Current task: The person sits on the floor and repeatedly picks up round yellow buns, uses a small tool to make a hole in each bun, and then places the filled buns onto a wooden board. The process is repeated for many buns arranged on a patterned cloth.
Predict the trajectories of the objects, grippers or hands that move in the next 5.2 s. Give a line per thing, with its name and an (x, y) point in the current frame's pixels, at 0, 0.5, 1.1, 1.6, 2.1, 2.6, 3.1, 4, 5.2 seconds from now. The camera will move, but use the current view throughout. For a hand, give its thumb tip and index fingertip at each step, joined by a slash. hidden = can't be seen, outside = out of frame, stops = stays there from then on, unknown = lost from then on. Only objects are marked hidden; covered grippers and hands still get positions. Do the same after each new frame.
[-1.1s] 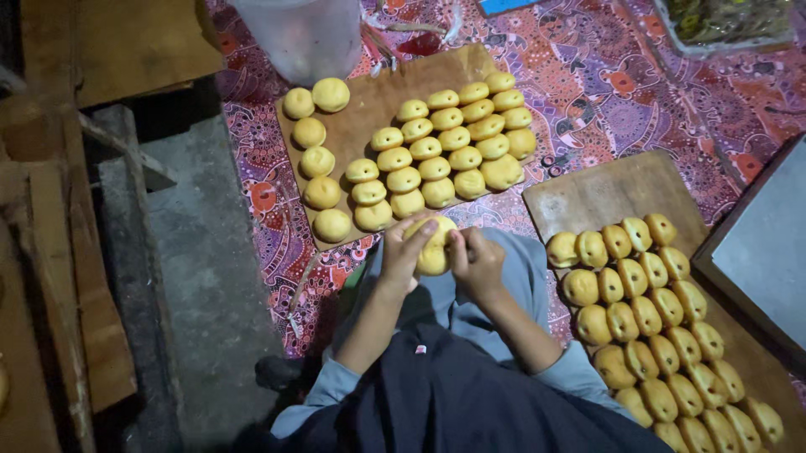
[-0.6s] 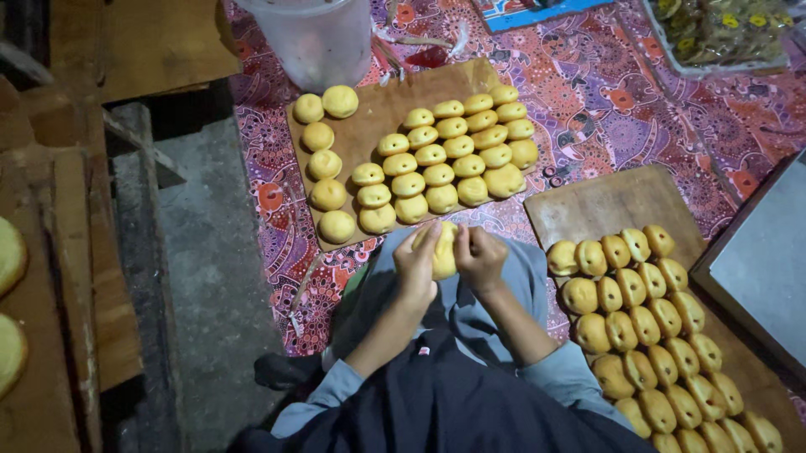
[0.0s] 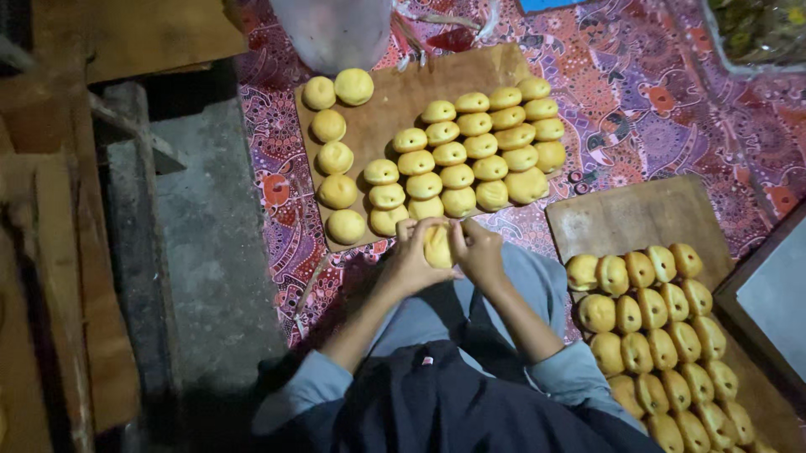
round yellow bun: (437, 245) (375, 139) stops
large round yellow bun: (354, 86) (354, 86) (354, 86) (344, 80) (393, 127) (431, 230) (455, 265) (471, 302) (478, 290)
small thin metal tool: hidden hidden hidden hidden (514, 240) (475, 233) (501, 284) hidden hidden
left hand: (452, 269)/(429, 220) (372, 154)/(372, 134) (381, 153)/(373, 135) (347, 80)/(321, 64) (371, 125)/(374, 118) (412, 215)/(420, 192) (451, 257)/(455, 230) (471, 296)/(492, 266) (495, 330)/(483, 264)
right hand: (454, 221)/(460, 232) (534, 207)/(533, 223) (565, 224)/(556, 238) (568, 220)/(559, 236) (527, 221)/(523, 240) (501, 226)/(497, 233) (523, 270)/(519, 281) (508, 351)/(507, 337) (509, 277)/(512, 282)

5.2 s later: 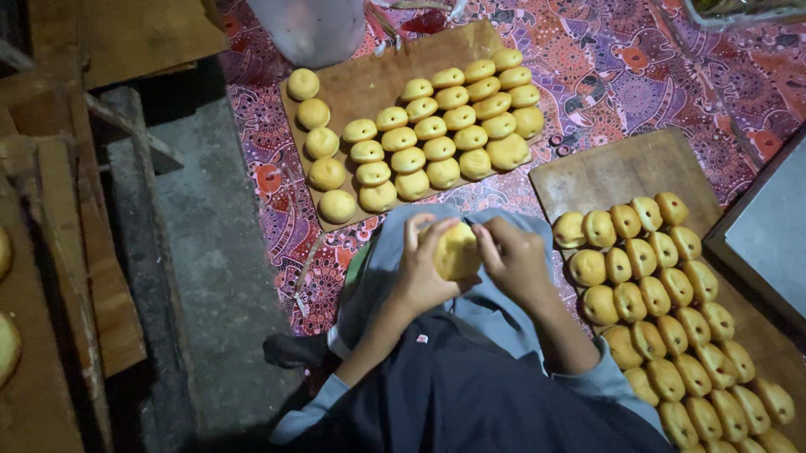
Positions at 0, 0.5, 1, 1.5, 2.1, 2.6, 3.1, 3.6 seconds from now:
large round yellow bun: (455, 250) (441, 256) (430, 253) (438, 253) (432, 225) (363, 96) (378, 100) (378, 100)
small thin metal tool: hidden (469, 263) (466, 247) (476, 248) (466, 220) (498, 254) (491, 247) (510, 245)
left hand: (473, 284)/(453, 221) (453, 292)/(447, 232) (441, 290)/(434, 222) (446, 293)/(445, 224) (440, 251)/(425, 199) (366, 112)/(360, 81) (362, 113)/(360, 91) (345, 208)/(318, 206)
right hand: (478, 229)/(483, 235) (478, 256)/(490, 259) (487, 261)/(483, 243) (488, 258)/(489, 240) (490, 231)/(488, 214) (496, 252)/(500, 250) (495, 240)/(500, 242) (510, 238)/(512, 243)

